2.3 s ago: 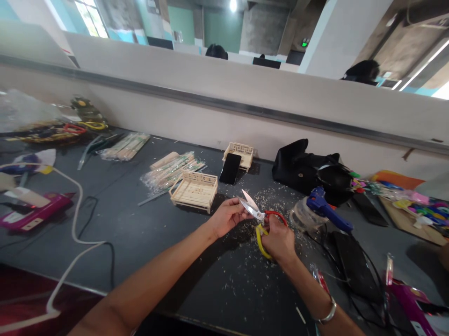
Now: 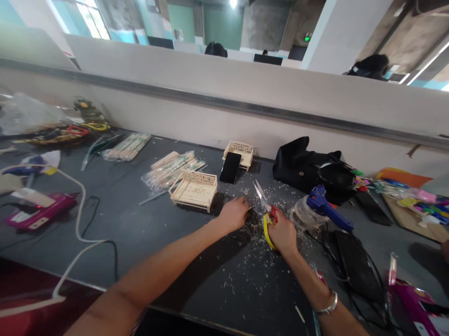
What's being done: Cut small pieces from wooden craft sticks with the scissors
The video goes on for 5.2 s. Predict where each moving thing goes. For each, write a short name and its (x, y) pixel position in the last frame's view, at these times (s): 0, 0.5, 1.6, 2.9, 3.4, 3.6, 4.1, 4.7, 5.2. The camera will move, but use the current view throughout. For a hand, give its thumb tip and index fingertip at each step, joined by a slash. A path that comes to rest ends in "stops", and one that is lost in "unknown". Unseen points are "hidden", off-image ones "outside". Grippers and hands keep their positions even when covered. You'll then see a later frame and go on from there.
scissors with red and yellow handles: (267, 211) (262, 218) (260, 223) stops
thin wooden craft stick: (248, 208) (246, 198) (253, 201) (254, 204) stops
left hand: (248, 214)/(248, 215) (247, 198)/(245, 199) (251, 202)/(246, 207) (251, 205)/(247, 212) stops
right hand: (270, 223)/(266, 218) (263, 226)/(259, 214) (260, 230)/(256, 215) (259, 232)/(255, 220) (260, 235)/(254, 216) (260, 235)/(253, 216) (260, 235)/(253, 220) (260, 235)/(255, 219) (260, 234)/(254, 215)

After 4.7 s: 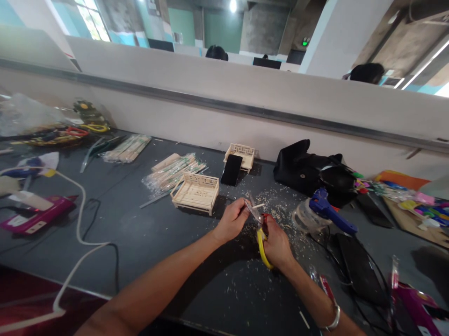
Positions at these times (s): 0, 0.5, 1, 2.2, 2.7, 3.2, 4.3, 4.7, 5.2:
thin wooden craft stick: (255, 207) (257, 208) (257, 207) (256, 208) (252, 206) (247, 205) (243, 211) (246, 203) (245, 202)
left hand: (252, 207)/(250, 213) (254, 207)/(253, 216) (253, 206)/(251, 216) (253, 204)/(248, 214) (250, 206)/(245, 215) (249, 206)/(244, 215) (248, 200)/(240, 207) (249, 203)/(244, 201) (249, 203)/(243, 201)

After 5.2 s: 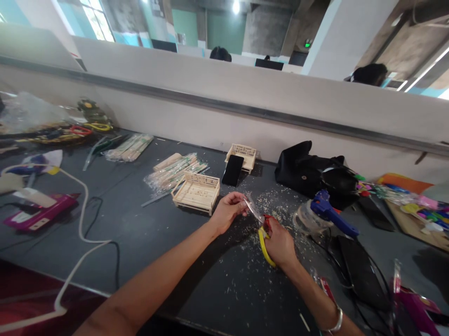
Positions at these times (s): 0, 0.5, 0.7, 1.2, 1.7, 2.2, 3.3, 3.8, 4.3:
left hand: (250, 203)/(245, 202) (254, 207)/(248, 213) (252, 205)/(247, 214) (252, 205)/(245, 214) (252, 203)/(241, 212) (252, 210)/(253, 208) stops

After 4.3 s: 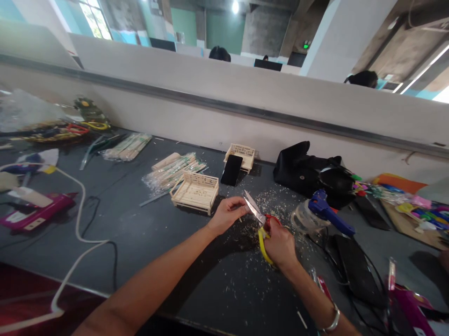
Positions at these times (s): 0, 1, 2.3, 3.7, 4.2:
left hand: (254, 209)/(250, 209) (251, 209)/(249, 211) (251, 206)/(250, 216) (250, 206)/(249, 215) (244, 200)/(243, 210)

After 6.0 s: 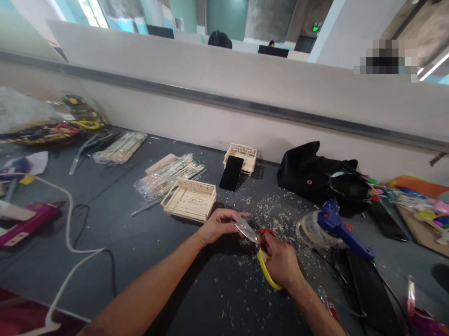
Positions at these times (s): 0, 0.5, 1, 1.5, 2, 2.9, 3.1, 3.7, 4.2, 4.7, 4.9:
scissors with red and yellow handles: (259, 243) (260, 241) (260, 242) (272, 229) (269, 225) (268, 224) (268, 224) (267, 224) (273, 224) (267, 228) (267, 228)
thin wooden craft stick: hidden hidden hidden (242, 227) (245, 231) hidden hidden hidden (251, 216) (247, 215) (246, 218)
left hand: (241, 229)/(240, 226) (241, 229)/(241, 226) (241, 229)/(241, 229) (244, 224)/(243, 229) (251, 229)/(248, 226) (201, 191)/(203, 193) (203, 191)/(206, 194) (198, 198)/(199, 203) (254, 215)/(249, 211) (249, 216)/(247, 212) (251, 219)/(247, 214)
right hand: (266, 252)/(263, 250) (264, 250)/(263, 248) (265, 253)/(263, 251) (271, 237)/(267, 230) (271, 236)/(266, 230) (270, 236)/(267, 231) (271, 237)/(267, 232) (270, 237)/(266, 231) (271, 236)/(269, 230) (269, 239)/(267, 235) (270, 237)/(269, 235)

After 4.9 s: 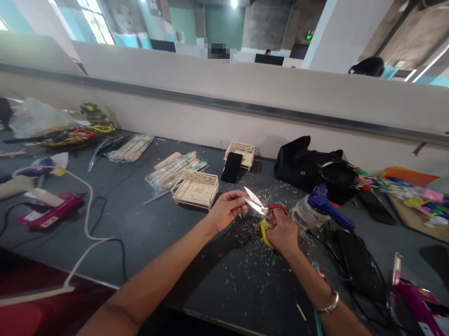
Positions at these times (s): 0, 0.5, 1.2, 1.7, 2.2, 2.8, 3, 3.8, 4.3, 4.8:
thin wooden craft stick: (245, 201) (243, 203) (243, 205) (243, 206) (241, 213) (245, 201) (244, 201) (247, 199) (245, 203) (243, 204)

